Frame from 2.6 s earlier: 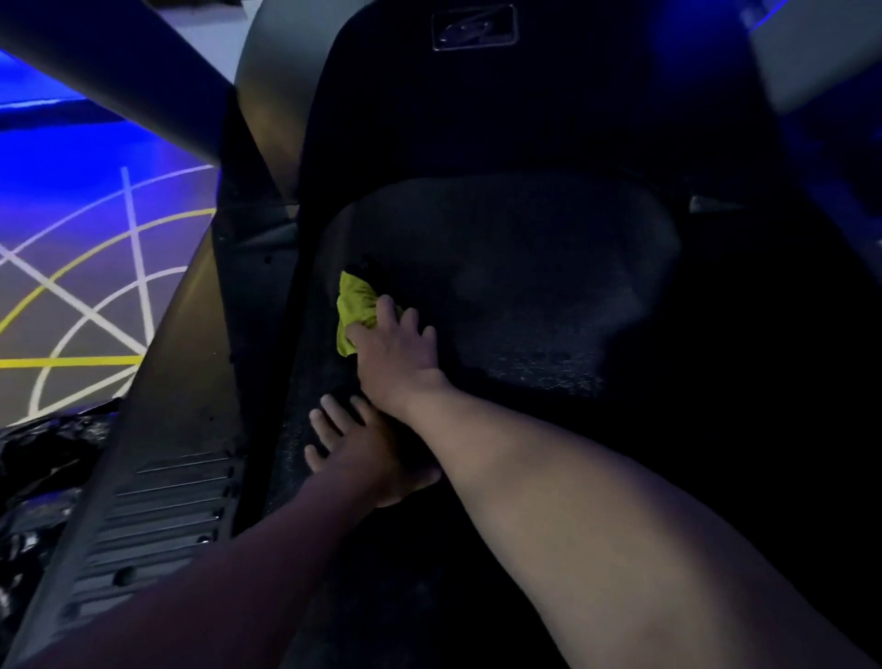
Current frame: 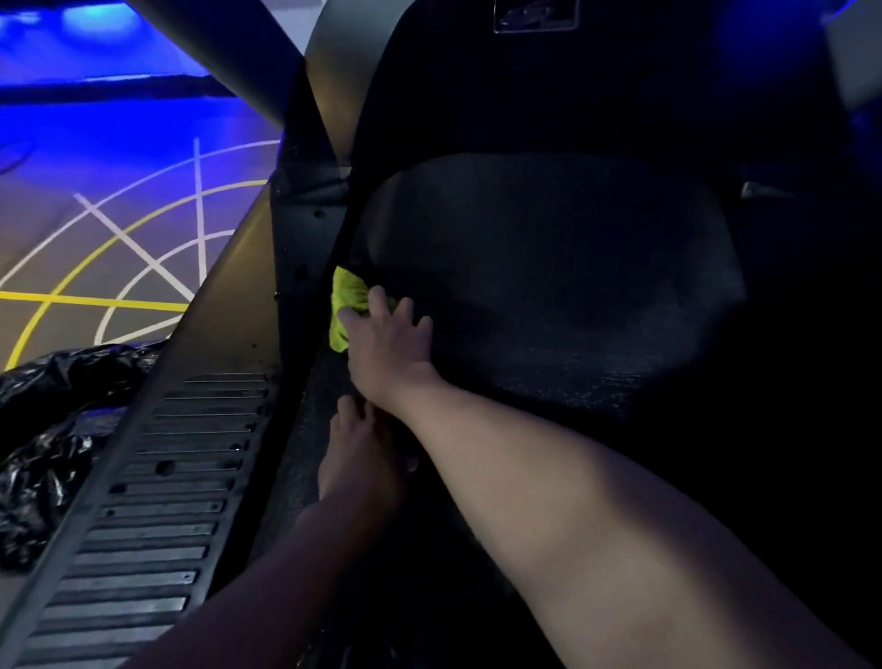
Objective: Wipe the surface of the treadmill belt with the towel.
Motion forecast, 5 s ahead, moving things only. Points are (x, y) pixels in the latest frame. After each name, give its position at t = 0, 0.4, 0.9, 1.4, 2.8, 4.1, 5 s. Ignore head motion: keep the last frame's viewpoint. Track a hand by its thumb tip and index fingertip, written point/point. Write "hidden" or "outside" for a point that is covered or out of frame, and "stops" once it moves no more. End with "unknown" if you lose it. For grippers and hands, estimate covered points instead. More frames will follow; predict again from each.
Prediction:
yellow and dark gray towel: (353, 303) (523, 299) (765, 340) (591, 328) (588, 343) (343, 385) (541, 378)
left hand: (405, 450)/(391, 408) (478, 461)/(437, 377) (512, 463)/(476, 374) (428, 436)/(409, 402) (515, 488)/(506, 433) (322, 564)/(314, 530) (528, 544)/(521, 489)
right hand: (357, 341)/(348, 312) (516, 356)/(510, 307) (738, 406)/(760, 350) (546, 377)/(571, 332) (584, 409)/(574, 353) (316, 452)/(324, 381) (540, 435)/(531, 376)

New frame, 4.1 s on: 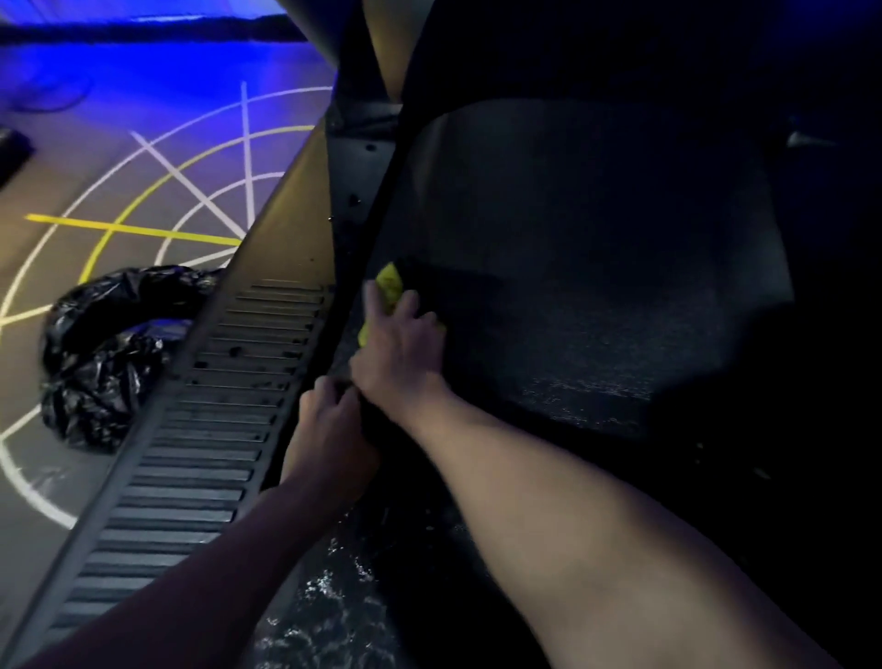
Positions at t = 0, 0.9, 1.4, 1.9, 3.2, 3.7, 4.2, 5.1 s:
yellow and dark gray towel: (391, 295) (571, 299) (806, 361) (796, 361) (758, 368) (513, 345) (347, 331) (677, 380)
left hand: (368, 442)/(360, 416) (548, 435)/(545, 394) (648, 508)/(650, 408) (630, 561)/(629, 414) (527, 553)/(527, 410) (438, 532)/(384, 421) (376, 533)/(390, 480) (510, 540)/(532, 435)
right hand: (365, 351)/(374, 291) (566, 350)/(562, 298) (765, 410)/(814, 349) (750, 412)/(794, 347) (694, 406)/(736, 357) (469, 378)/(500, 323) (320, 383)/(321, 335) (658, 448)/(661, 381)

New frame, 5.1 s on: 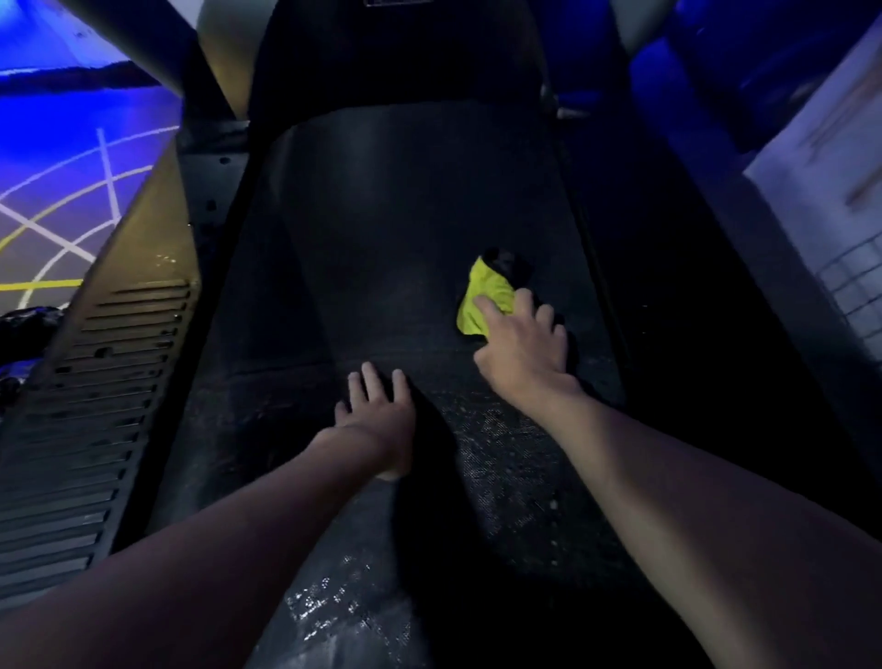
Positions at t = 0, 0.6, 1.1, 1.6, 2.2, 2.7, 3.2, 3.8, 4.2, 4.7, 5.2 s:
yellow and dark gray towel: (489, 292) (579, 311) (372, 331) (192, 365) (384, 338) (604, 363) (552, 365) (240, 382) (219, 400) (599, 391) (518, 483)
left hand: (386, 453)/(393, 366) (392, 469)/(367, 375) (293, 497)/(272, 425) (223, 547)/(205, 489) (328, 484)/(299, 454) (504, 494)/(485, 419) (409, 493)/(428, 434) (214, 497)/(207, 497) (217, 487)/(225, 498) (506, 485)/(517, 465) (481, 406)/(523, 440)
right hand: (488, 349)/(480, 297) (551, 345)/(573, 307) (338, 375)/(354, 327) (181, 421)/(172, 379) (381, 385)/(369, 348) (595, 415)/(594, 364) (522, 405)/(540, 357) (214, 429)/(214, 399) (225, 438)/(206, 408) (583, 441)/(586, 379) (534, 437)/(486, 446)

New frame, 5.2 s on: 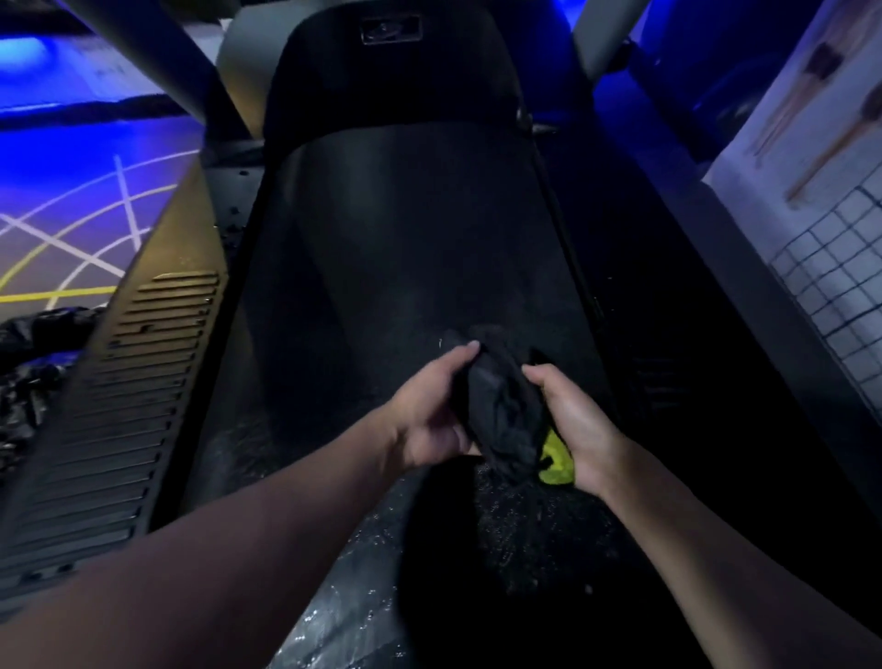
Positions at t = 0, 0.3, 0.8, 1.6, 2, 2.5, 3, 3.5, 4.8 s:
yellow and dark gray towel: (506, 407) (483, 377) (467, 355) (449, 390) (478, 388) (495, 328) (435, 388) (519, 346) (582, 366)
left hand: (474, 346)/(509, 374) (450, 352)/(446, 337) (416, 346)/(428, 341) (382, 375)/(394, 363) (458, 437)/(437, 352) (463, 356)/(463, 350) (450, 272)/(467, 322) (496, 340)/(463, 263) (457, 526)/(469, 405)
right hand: (518, 369)/(479, 380) (473, 366)/(492, 336) (508, 313)/(504, 316) (516, 343)/(512, 343) (499, 315)/(497, 321) (474, 279)/(480, 264) (424, 406)/(445, 298) (508, 328)/(508, 275) (549, 393)/(569, 351)

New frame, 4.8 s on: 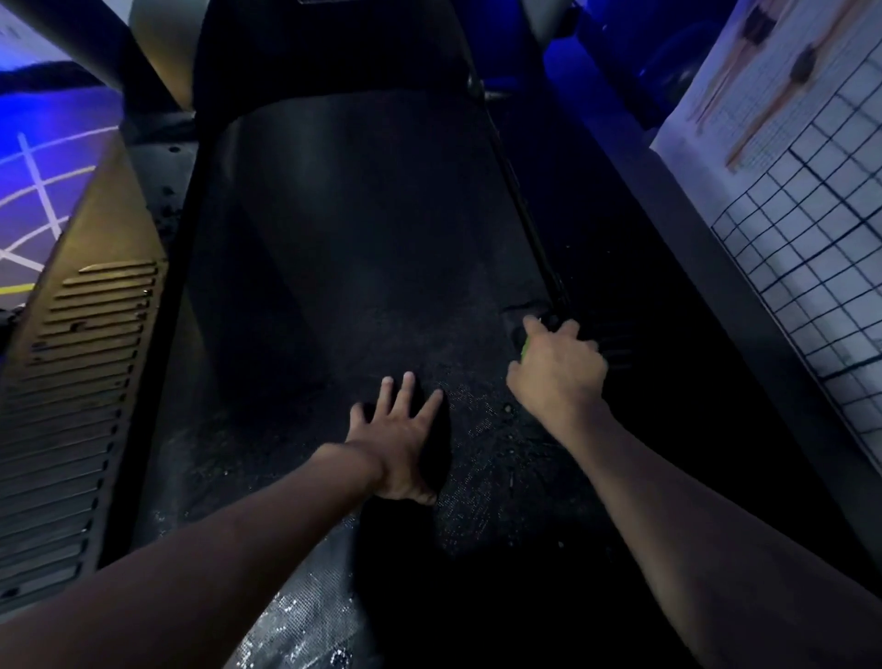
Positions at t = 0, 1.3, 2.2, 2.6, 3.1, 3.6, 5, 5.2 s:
yellow and dark gray towel: (544, 335) (517, 330) (186, 368) (184, 378) (355, 347) (546, 344) (170, 426) (178, 429)
left hand: (433, 500)/(437, 382) (351, 522)/(342, 396) (236, 578)/(207, 463) (257, 521)/(234, 452) (371, 479)/(334, 425) (449, 505)/(418, 415) (201, 571)/(177, 530) (230, 564)/(182, 524)
right hand: (514, 364)/(532, 321) (478, 362)/(510, 318) (141, 415)/(173, 360) (164, 409)/(158, 382) (336, 383)/(333, 344) (523, 376)/(538, 332) (145, 483)/(151, 421) (172, 480)/(165, 437)

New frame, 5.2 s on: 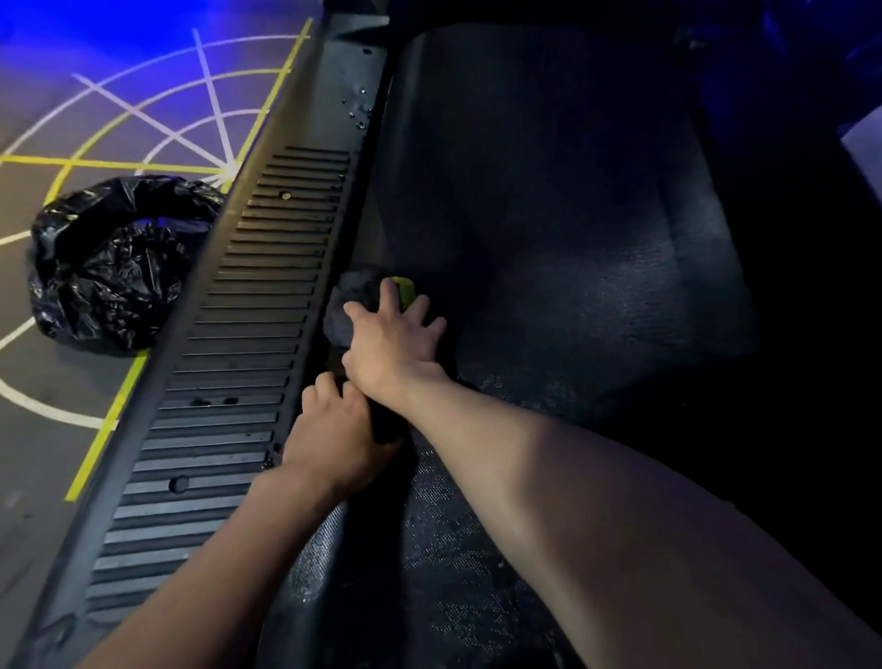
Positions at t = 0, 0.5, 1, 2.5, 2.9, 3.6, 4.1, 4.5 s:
yellow and dark gray towel: (367, 303) (556, 308) (755, 354) (352, 351) (481, 350) (775, 419) (745, 409) (531, 375)
left hand: (405, 431)/(360, 387) (481, 436)/(447, 380) (637, 480)/(621, 399) (400, 496)/(355, 449) (454, 503)/(446, 448) (586, 512)/(555, 432) (546, 531)/(537, 433) (458, 553)/(430, 467)
right hand: (357, 347)/(352, 308) (538, 352)/(541, 308) (719, 391)/(736, 345) (333, 401)/(331, 353) (463, 397)/(468, 345) (729, 456)/(758, 408) (685, 444)/(719, 402) (486, 427)/(510, 374)

